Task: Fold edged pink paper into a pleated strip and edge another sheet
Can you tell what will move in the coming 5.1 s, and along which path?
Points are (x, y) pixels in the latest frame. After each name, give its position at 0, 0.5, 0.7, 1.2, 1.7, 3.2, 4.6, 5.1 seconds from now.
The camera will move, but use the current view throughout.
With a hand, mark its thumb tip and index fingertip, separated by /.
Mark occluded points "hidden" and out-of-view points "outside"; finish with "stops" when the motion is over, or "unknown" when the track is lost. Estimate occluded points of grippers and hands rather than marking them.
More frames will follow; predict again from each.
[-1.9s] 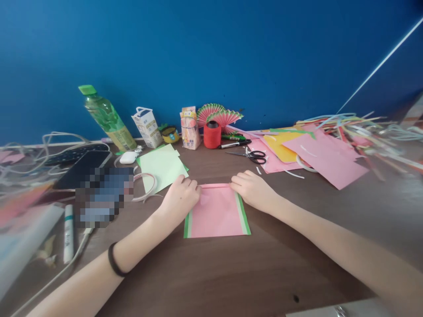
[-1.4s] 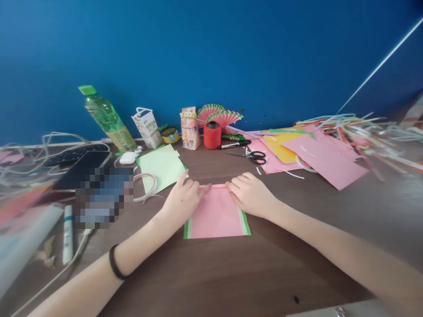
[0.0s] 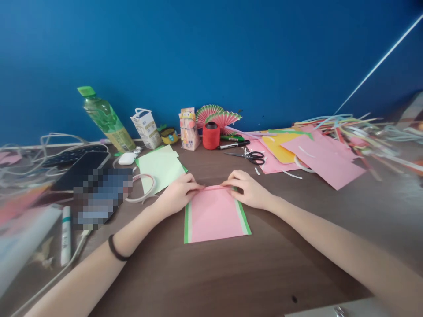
pink paper with green edges: (215, 213) (208, 217) (205, 220) (208, 215) (211, 198) (210, 176) (210, 180) (210, 181)
left hand: (197, 190)/(205, 190) (196, 189)/(200, 192) (196, 188)/(199, 191) (195, 187)/(201, 187) (194, 178)/(195, 179) (199, 191)/(196, 194) (195, 193)/(198, 193) (196, 195)/(198, 195)
right hand: (230, 190)/(221, 188) (226, 192)/(222, 190) (226, 192)/(223, 193) (228, 187)/(222, 189) (234, 176)/(228, 177) (227, 191)/(223, 192) (230, 189)/(229, 188) (230, 190)/(231, 192)

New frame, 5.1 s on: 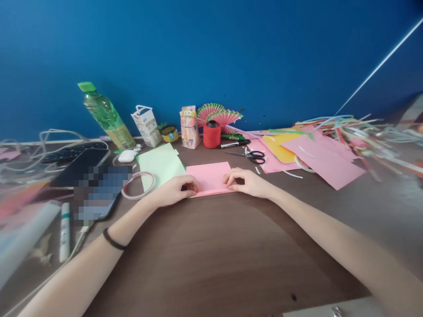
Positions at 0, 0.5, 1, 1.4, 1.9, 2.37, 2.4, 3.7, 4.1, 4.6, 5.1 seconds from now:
pink paper with green edges: (210, 179) (210, 179) (210, 179) (211, 179) (211, 179) (211, 179) (211, 179) (215, 194) (216, 204) stops
left hand: (196, 193)/(198, 193) (195, 193)/(198, 193) (196, 193)/(202, 193) (193, 192)/(212, 190) (192, 193)/(213, 195) (195, 193)/(214, 196) (195, 193)/(213, 196) (192, 171)/(196, 173) (192, 184)/(198, 186) (187, 186)/(193, 189) (187, 186)/(193, 188)
right hand: (230, 188)/(231, 190) (233, 187)/(234, 190) (232, 189)/(233, 191) (232, 187)/(218, 188) (233, 187)/(216, 193) (233, 188)/(218, 195) (232, 189)/(219, 195) (233, 170)/(229, 171) (232, 181)/(223, 183) (233, 180)/(225, 184) (234, 180)/(228, 185)

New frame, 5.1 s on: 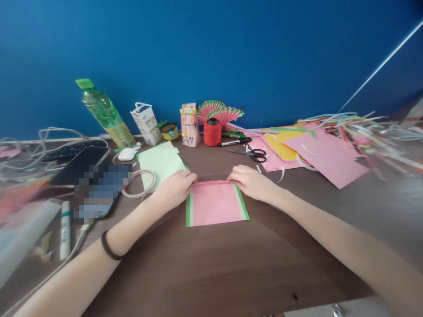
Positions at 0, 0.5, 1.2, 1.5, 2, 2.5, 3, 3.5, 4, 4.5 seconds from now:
left hand: (187, 184)/(194, 186) (187, 185)/(191, 187) (188, 185)/(192, 188) (192, 187)/(195, 190) (195, 191)/(196, 196) (197, 194)/(207, 187) (190, 192)/(204, 186) (199, 187)/(200, 188) (201, 183)/(207, 183) (195, 183)/(198, 186)
right hand: (235, 179)/(229, 184) (235, 179)/(228, 184) (236, 180)/(231, 185) (236, 181)/(234, 188) (238, 184)/(235, 190) (235, 189)/(222, 183) (233, 190)/(221, 184) (228, 184)/(221, 181) (229, 184)/(218, 180) (230, 179)/(226, 183)

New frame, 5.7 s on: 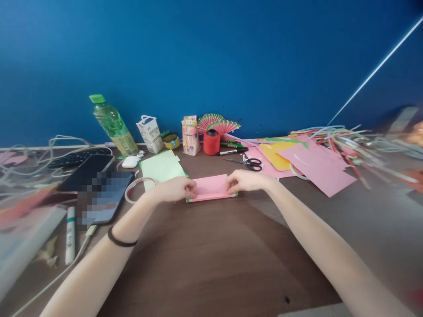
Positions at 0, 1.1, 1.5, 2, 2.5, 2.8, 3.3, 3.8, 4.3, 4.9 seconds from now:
left hand: (196, 197)/(189, 198) (198, 203)/(191, 202) (196, 203)/(190, 202) (197, 204)/(190, 202) (197, 204)/(191, 202) (198, 204)/(191, 202) (197, 204)/(191, 202) (196, 203)/(212, 198) (196, 203)/(212, 202) (196, 203)/(196, 206)
right hand: (231, 194)/(231, 196) (230, 197)/(230, 196) (229, 197)/(230, 196) (227, 197)/(229, 192) (228, 198)/(230, 193) (228, 198)/(230, 193) (229, 199)/(230, 193) (230, 197)/(222, 199) (230, 197)/(217, 201) (229, 199)/(229, 197)

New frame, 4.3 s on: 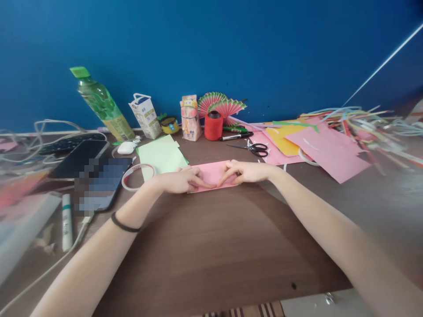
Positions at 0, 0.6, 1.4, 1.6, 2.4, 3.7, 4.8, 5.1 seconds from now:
pink paper with green edges: (213, 176) (213, 176) (212, 172) (210, 166) (214, 184) stops
left hand: (196, 190)/(213, 189) (196, 190)/(196, 193) (188, 181)/(194, 183) (185, 165)/(190, 167) (188, 171)/(193, 172) (189, 170)/(192, 174) (191, 175)/(195, 177) (196, 176)/(195, 178)
right hand: (232, 184)/(219, 187) (232, 186)/(231, 183) (232, 180)/(233, 179) (232, 164)/(231, 165) (233, 167)/(229, 170) (236, 167)/(230, 170) (233, 172)/(227, 172) (234, 174)/(228, 176)

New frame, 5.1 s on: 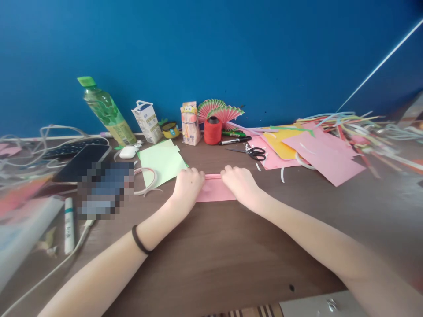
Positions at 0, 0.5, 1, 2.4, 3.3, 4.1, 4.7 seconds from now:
pink paper with green edges: (213, 188) (213, 188) (212, 188) (211, 186) (211, 169) (211, 176) (211, 176)
left hand: (196, 180)/(195, 181) (194, 188)/(194, 185) (199, 190)/(207, 175) (199, 172)/(204, 171) (199, 171)/(200, 176) (196, 181)/(196, 183) (195, 181)/(195, 183)
right hand: (233, 177)/(227, 179) (231, 185)/(226, 178) (227, 187)/(212, 175) (218, 170)/(215, 174) (223, 169)/(220, 173) (228, 179)/(227, 180) (229, 181)/(228, 180)

